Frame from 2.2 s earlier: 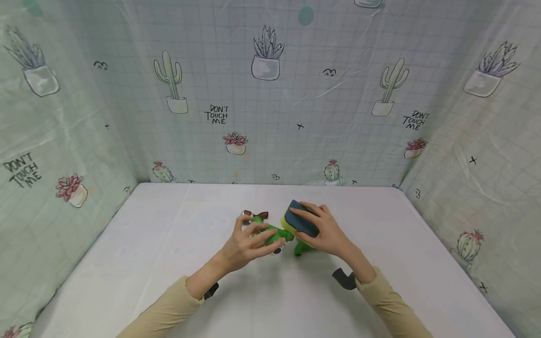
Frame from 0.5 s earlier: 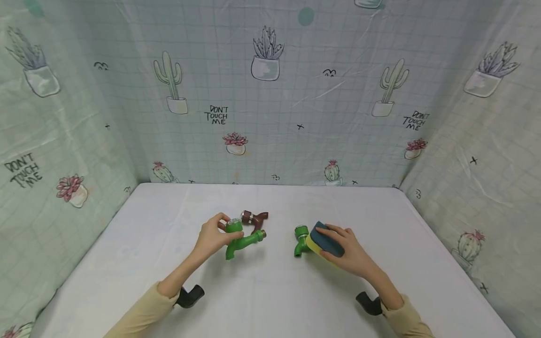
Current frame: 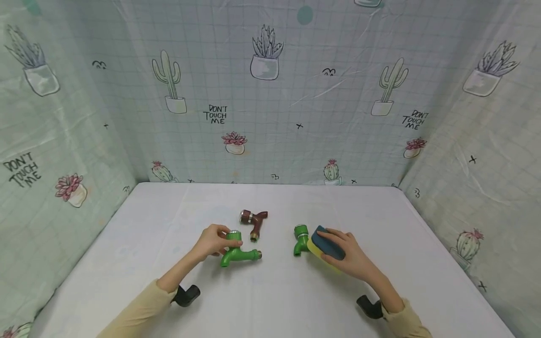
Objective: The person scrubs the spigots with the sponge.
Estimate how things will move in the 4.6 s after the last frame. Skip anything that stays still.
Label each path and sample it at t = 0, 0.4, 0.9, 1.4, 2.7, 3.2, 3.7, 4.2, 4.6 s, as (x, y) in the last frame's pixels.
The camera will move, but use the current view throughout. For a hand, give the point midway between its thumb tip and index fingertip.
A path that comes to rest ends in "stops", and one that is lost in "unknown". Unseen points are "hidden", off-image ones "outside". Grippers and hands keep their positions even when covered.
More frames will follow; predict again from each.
green spigot: (237, 253) (224, 250) (215, 248) (211, 241) (211, 235) stops
blue and yellow sponge: (326, 246) (324, 246) (322, 246) (323, 246) (319, 245) stops
left hand: (234, 239) (224, 237) (214, 232) (208, 226) (249, 219) (255, 228) (254, 230) (253, 229) (258, 228)
right hand: (318, 246) (317, 246) (315, 246) (316, 245) (311, 244) stops

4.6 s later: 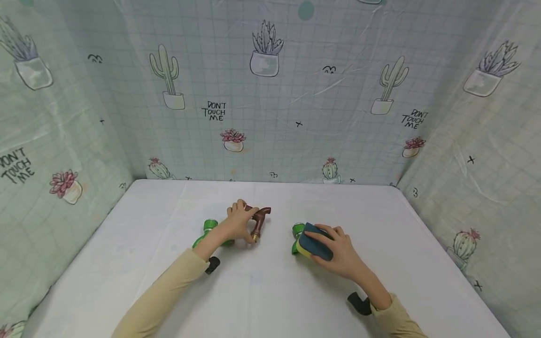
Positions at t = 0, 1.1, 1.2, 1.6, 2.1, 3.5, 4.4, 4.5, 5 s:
brown spigot: (260, 219) (274, 235) (273, 234) (276, 237) (280, 238) (279, 237) (277, 227) (278, 226) (276, 234)
blue and yellow sponge: (315, 243) (295, 232) (292, 233) (293, 228) (297, 225) (299, 223) (292, 252) (293, 250) (301, 234)
left hand: (257, 227) (269, 237) (271, 238) (272, 240) stops
right hand: (306, 245) (286, 239) (283, 240) (284, 233) (288, 230) (292, 229) (282, 260) (284, 258) (291, 240)

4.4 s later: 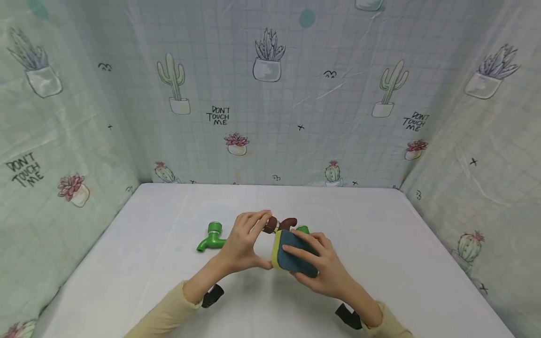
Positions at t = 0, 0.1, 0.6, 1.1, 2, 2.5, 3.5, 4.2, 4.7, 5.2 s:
blue and yellow sponge: (295, 253) (295, 250) (303, 235) (299, 245) (296, 244) (304, 230) (301, 233) (318, 219) (310, 226) (303, 232)
right hand: (285, 261) (287, 259) (294, 241) (290, 253) (287, 251) (296, 235) (297, 239) (312, 222) (302, 229) (296, 237)

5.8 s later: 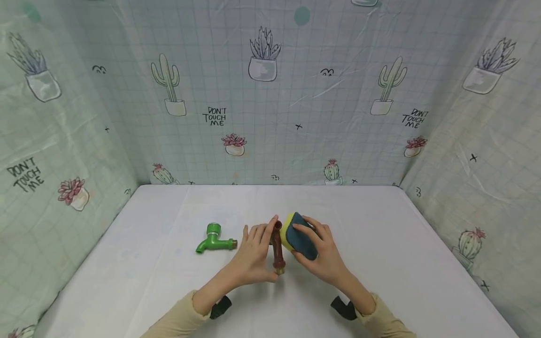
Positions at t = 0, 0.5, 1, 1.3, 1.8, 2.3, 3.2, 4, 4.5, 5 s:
brown spigot: (277, 242) (276, 242) (272, 228) (269, 229) (277, 258) (275, 255) (271, 242) (276, 240) (276, 237) (273, 235)
blue and yellow sponge: (298, 236) (293, 237) (289, 249) (288, 247) (289, 236) (290, 238) (293, 241) (304, 229) (305, 232) (309, 235)
left hand: (277, 248) (276, 244) (272, 240) (274, 243) (276, 248) (275, 247) (271, 243) (276, 249) (274, 248) (268, 239)
right hand: (292, 241) (288, 244) (282, 257) (280, 255) (283, 242) (286, 246) (286, 247) (294, 229) (297, 232) (300, 235)

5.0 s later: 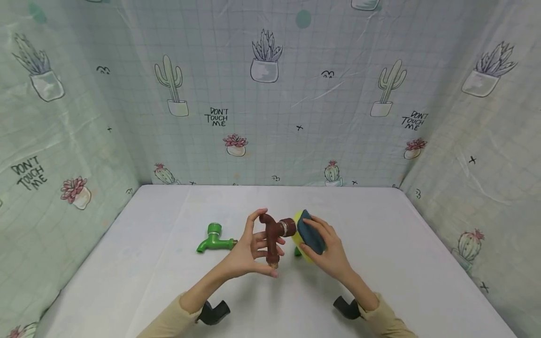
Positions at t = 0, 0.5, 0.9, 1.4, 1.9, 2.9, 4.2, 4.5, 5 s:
brown spigot: (274, 234) (275, 237) (276, 243) (275, 254) (278, 258) (271, 247) (273, 244) (280, 251) (285, 268)
blue and yellow sponge: (309, 235) (313, 233) (313, 235) (305, 246) (295, 240) (309, 242) (304, 237) (304, 235) (301, 239)
left hand: (269, 238) (272, 232) (273, 240) (274, 250) (278, 254) (270, 243) (268, 239) (273, 247) (281, 260)
right hand: (301, 234) (306, 231) (310, 231) (298, 245) (290, 237) (303, 239) (301, 228) (303, 226) (297, 232)

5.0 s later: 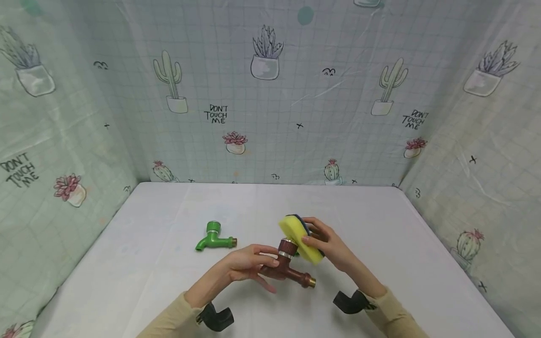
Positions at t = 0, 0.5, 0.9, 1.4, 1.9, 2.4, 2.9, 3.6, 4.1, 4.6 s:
brown spigot: (285, 268) (283, 264) (279, 258) (275, 256) (278, 259) (265, 242) (261, 237) (271, 257) (261, 248) (248, 229)
blue and yellow sponge: (302, 238) (302, 241) (303, 241) (305, 252) (310, 260) (307, 246) (304, 240) (303, 258) (308, 245) (320, 245)
left hand: (281, 259) (279, 257) (273, 250) (270, 247) (273, 251) (257, 236) (255, 232) (267, 249) (255, 240) (241, 225)
right hand: (298, 231) (298, 233) (300, 236) (298, 248) (301, 259) (302, 245) (297, 248) (293, 258) (300, 252) (311, 252)

